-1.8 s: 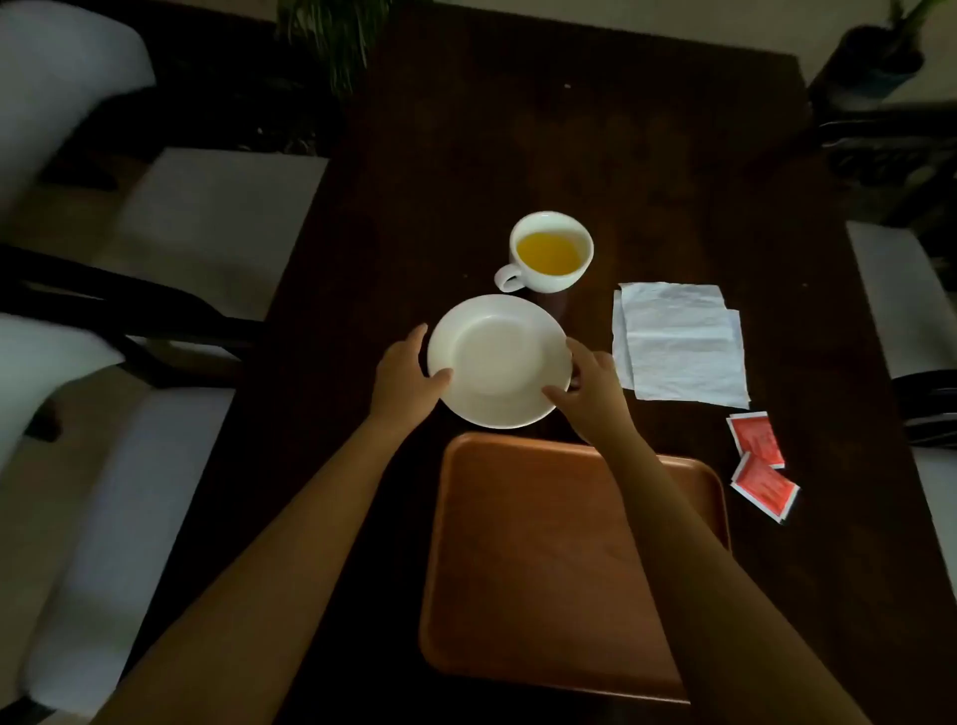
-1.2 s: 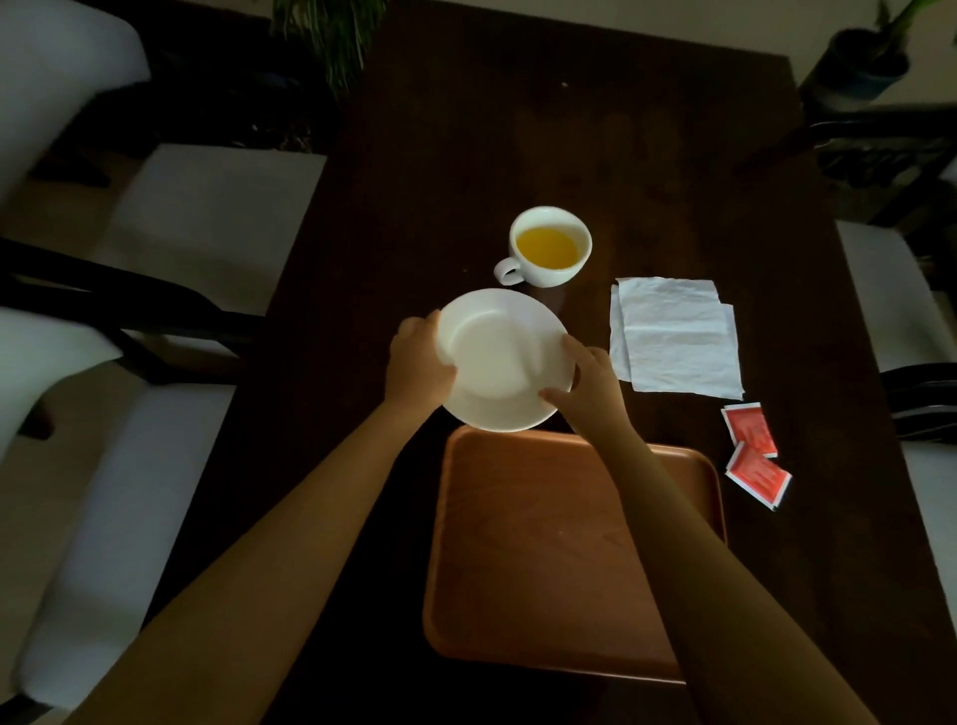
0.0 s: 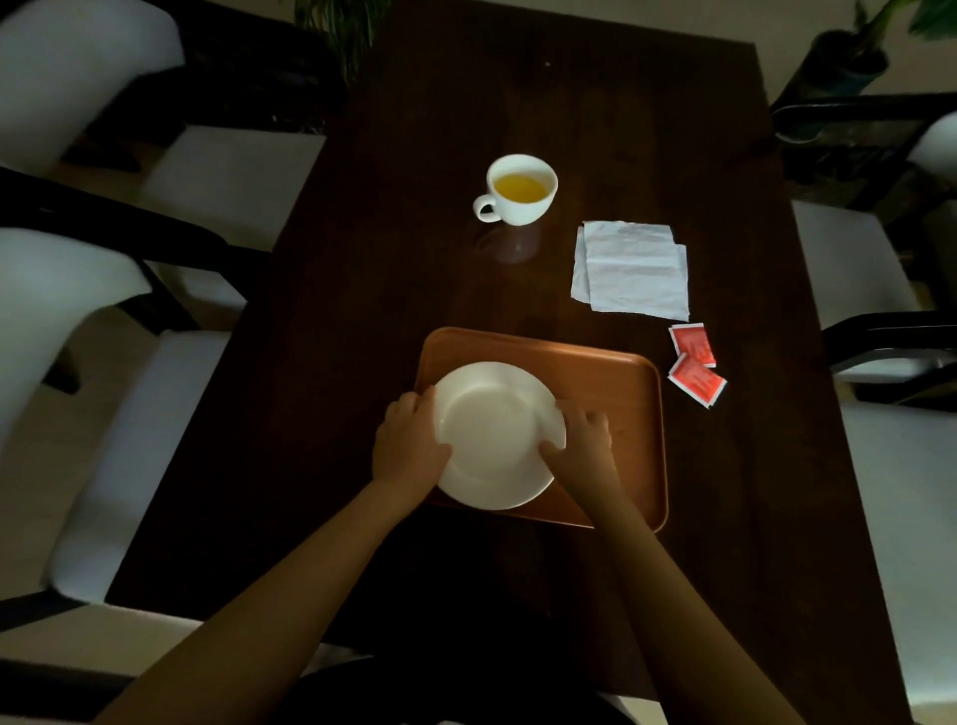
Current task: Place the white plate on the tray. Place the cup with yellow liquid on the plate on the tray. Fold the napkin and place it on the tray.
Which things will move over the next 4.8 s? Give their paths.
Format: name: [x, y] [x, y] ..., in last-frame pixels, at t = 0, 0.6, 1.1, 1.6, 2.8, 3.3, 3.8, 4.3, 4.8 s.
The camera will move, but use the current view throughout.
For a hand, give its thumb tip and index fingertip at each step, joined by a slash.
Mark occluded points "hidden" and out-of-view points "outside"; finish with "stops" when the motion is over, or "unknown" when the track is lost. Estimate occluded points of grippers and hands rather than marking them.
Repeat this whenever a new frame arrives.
white plate: [495, 435] [490, 461] stops
white cup of yellow liquid: [520, 190] [520, 190] [520, 190] [521, 188] [498, 332] [492, 409] [492, 418] [474, 425] [474, 425]
left hand: [449, 440]/[431, 387] [484, 311]/[442, 248] [493, 229]/[457, 161] [506, 219]/[498, 175] [493, 375]/[470, 295] [499, 455]/[469, 376] [501, 467]/[451, 376] [556, 342]/[543, 285] [612, 310]/[616, 286]
right hand: [539, 438]/[556, 402] [527, 309]/[564, 271] [513, 239]/[559, 198] [511, 219]/[546, 178] [507, 381]/[529, 302] [505, 462]/[521, 374] [504, 473]/[525, 376] [612, 363]/[620, 319] [657, 314]/[665, 287]

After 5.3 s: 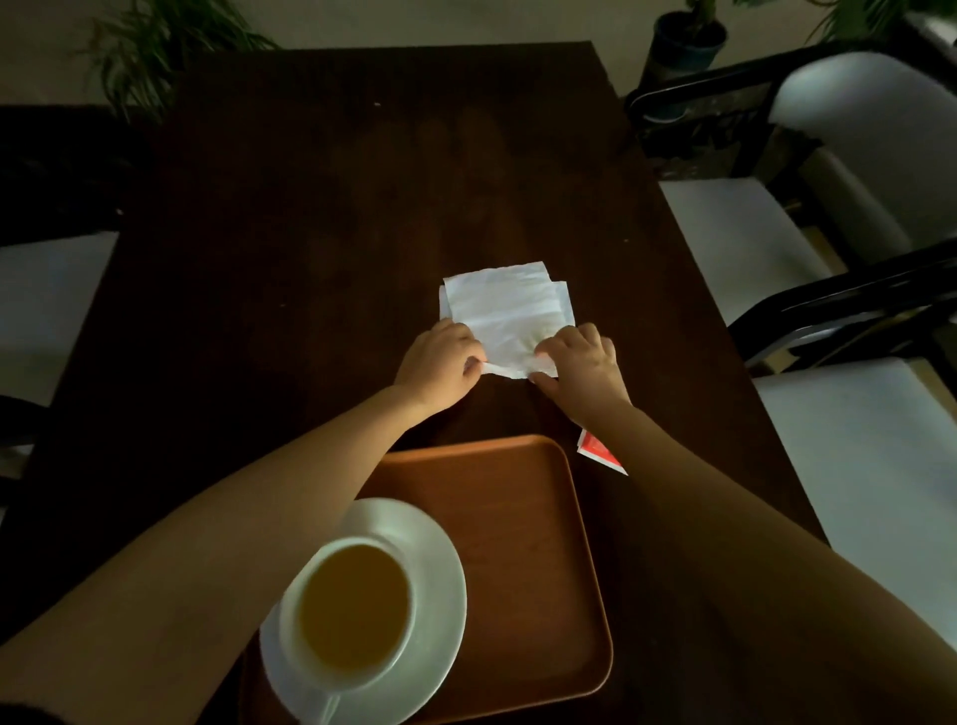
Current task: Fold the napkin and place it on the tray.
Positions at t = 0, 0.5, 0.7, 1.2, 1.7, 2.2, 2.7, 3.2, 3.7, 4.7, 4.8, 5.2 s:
white paper napkin: [505, 317] [502, 301] [499, 289] [500, 298] [509, 291] [502, 329] [516, 456] [529, 527] [527, 538] stops
white paper napkin: hidden [520, 371] [520, 371] [520, 371] [520, 371] [520, 371] [520, 371] [520, 371] [520, 371] [520, 371] [513, 342] [496, 330]
left hand: [480, 357]/[481, 356] [465, 284]/[471, 286] [453, 260]/[461, 265] [485, 319]/[480, 318] [485, 295]/[483, 298] [475, 317]/[470, 308] [483, 502]/[484, 479] [506, 562]/[480, 505] [517, 569]/[498, 506] [473, 357]/[478, 321] stops
right hand: [533, 371]/[540, 346] [547, 290]/[548, 281] [538, 266]/[543, 255] [527, 304]/[527, 284] [519, 320]/[520, 290] [531, 292]/[530, 298] [511, 397]/[511, 389] [510, 456]/[509, 451] [514, 458]/[508, 434] [572, 328]/[574, 320] [574, 328]/[573, 322] [557, 299]/[554, 287]

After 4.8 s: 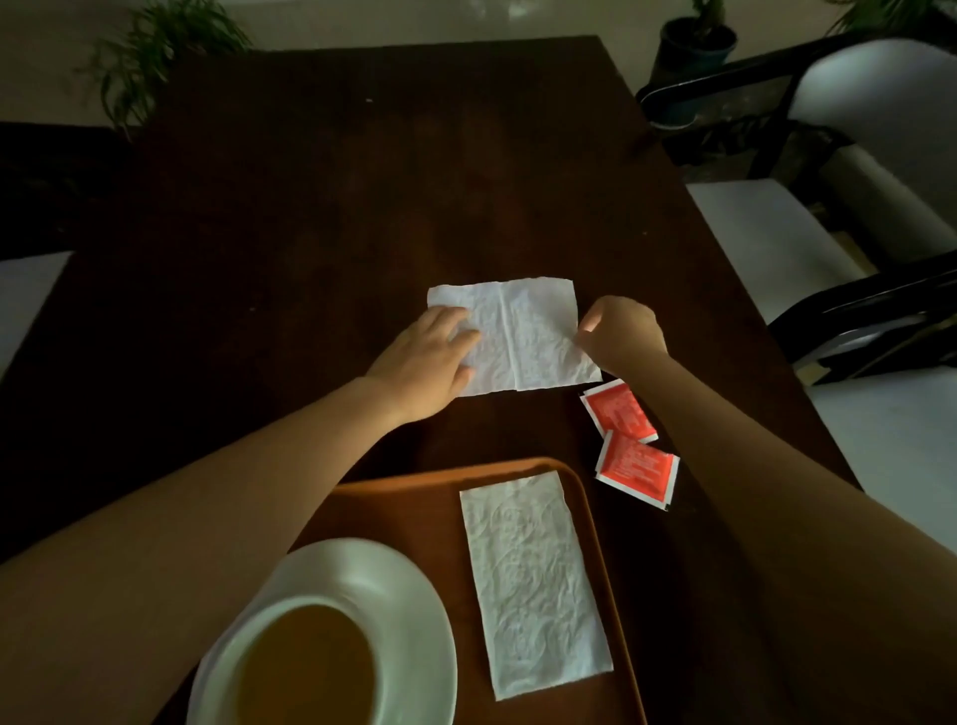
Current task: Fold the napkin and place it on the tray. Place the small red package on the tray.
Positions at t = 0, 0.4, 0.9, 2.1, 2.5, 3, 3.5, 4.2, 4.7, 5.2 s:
white paper napkin: [511, 335] [490, 319] [420, 330] [468, 330] [562, 486] [537, 597] [548, 597] stops
small red packets: [630, 442] [630, 442] [630, 442] [630, 442] [630, 442] [630, 442] [630, 442] [630, 442] [664, 455] [656, 435]
left hand: [471, 364]/[478, 322] [472, 366]/[478, 322] [411, 314]/[413, 279] [463, 307]/[476, 290] [529, 471]/[519, 433] [508, 642]/[469, 565] [524, 662]/[491, 580] [623, 392]/[638, 343] [617, 400]/[614, 378] [633, 387]/[640, 388]
right hand: [588, 330]/[586, 325] [568, 295]/[564, 281] [450, 335]/[453, 319] [548, 302]/[543, 293] [575, 381]/[566, 384] [546, 484]/[548, 475] [547, 479]/[548, 462] [646, 481]/[669, 440] [717, 466]/[729, 446] [673, 432]/[684, 436]

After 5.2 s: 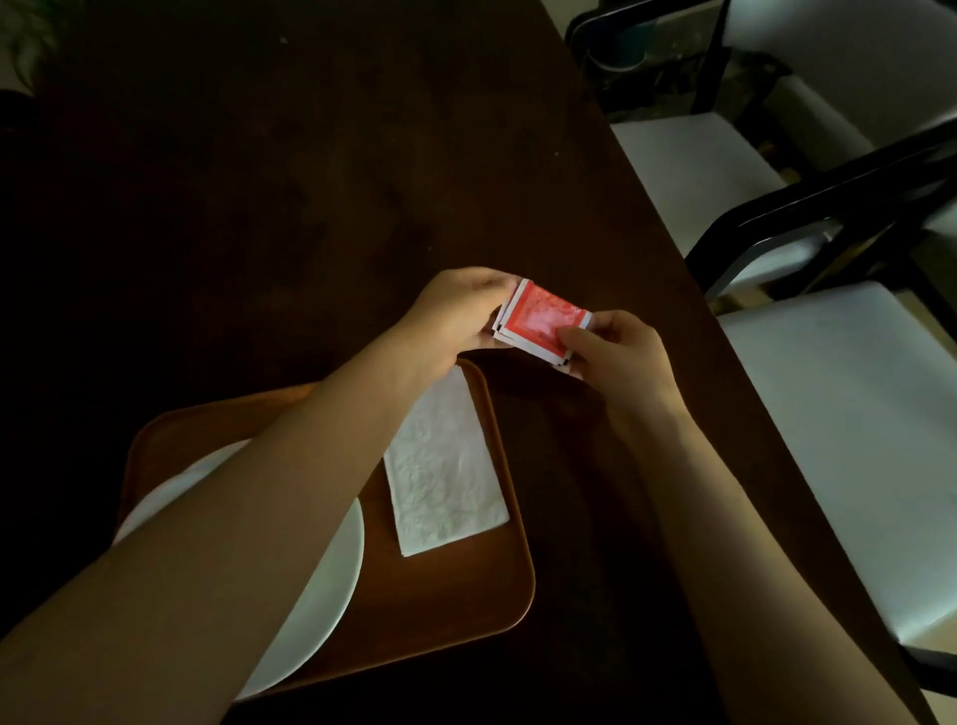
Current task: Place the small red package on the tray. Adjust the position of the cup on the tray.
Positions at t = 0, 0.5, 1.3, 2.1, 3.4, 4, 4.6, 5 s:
white paper napkin: [446, 466] [446, 466] [446, 466] [446, 466] [446, 466] [442, 455] [408, 471] [408, 471]
small red packets: [540, 321] [552, 354] [438, 585] [434, 634] [437, 620] stops
left hand: [517, 279]/[527, 281] [533, 356]/[546, 349] [426, 509]/[420, 467] [418, 582]/[413, 543] [416, 512]/[421, 473] [412, 477]/[418, 428] [362, 589]/[268, 500] [264, 621]/[40, 566]
right hand: [559, 320]/[569, 322] [512, 388]/[521, 310] [467, 579]/[459, 470] [468, 625]/[455, 532] [489, 466]/[476, 418] [456, 460]/[443, 409] [375, 552]/[349, 435] [265, 605]/[228, 458]

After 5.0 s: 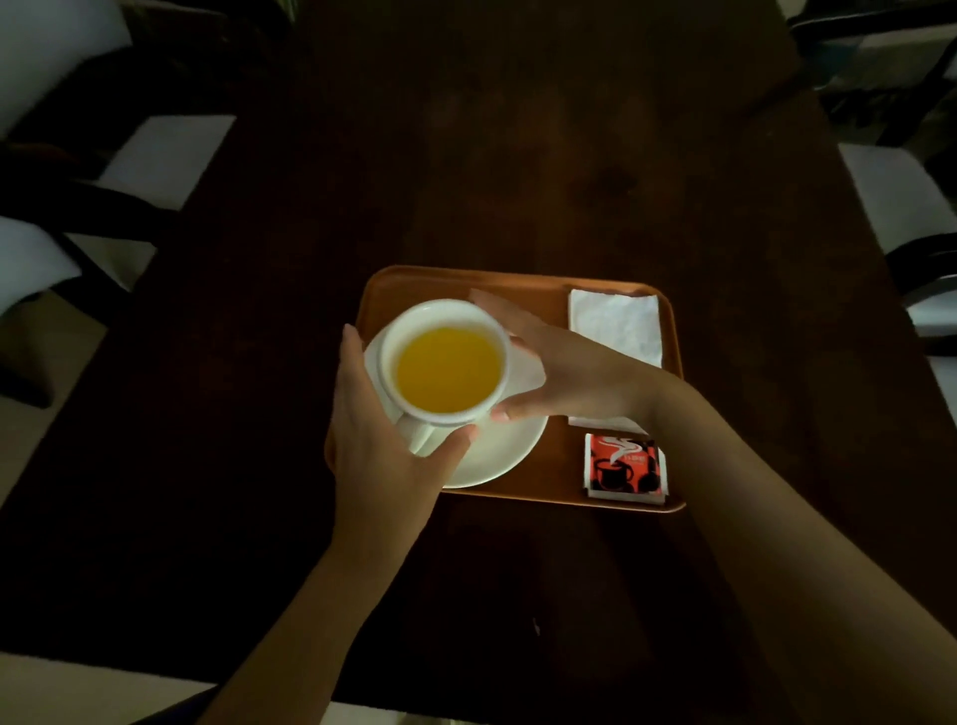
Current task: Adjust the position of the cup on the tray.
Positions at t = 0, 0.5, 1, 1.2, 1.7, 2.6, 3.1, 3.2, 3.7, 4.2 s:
white plate: [461, 411] [461, 411] [461, 411] [461, 411] [461, 411] [451, 397] [451, 394] [453, 390] [455, 380] [454, 379]
left hand: [478, 430]/[354, 323] [481, 430]/[395, 339] [447, 425]/[417, 315] [435, 429]/[427, 309] [420, 425]/[434, 311] [388, 356]/[394, 314] [383, 353]/[394, 319] [384, 347]/[393, 312] [386, 335]/[395, 301] [364, 330]/[390, 316]
right hand: [486, 416]/[473, 298] [491, 411]/[464, 307] [465, 431]/[491, 310] [456, 437]/[495, 313] [441, 440]/[497, 325] [517, 408]/[537, 351] [527, 403]/[540, 348] [528, 400]/[539, 344] [526, 387]/[540, 335] [535, 381]/[540, 345]

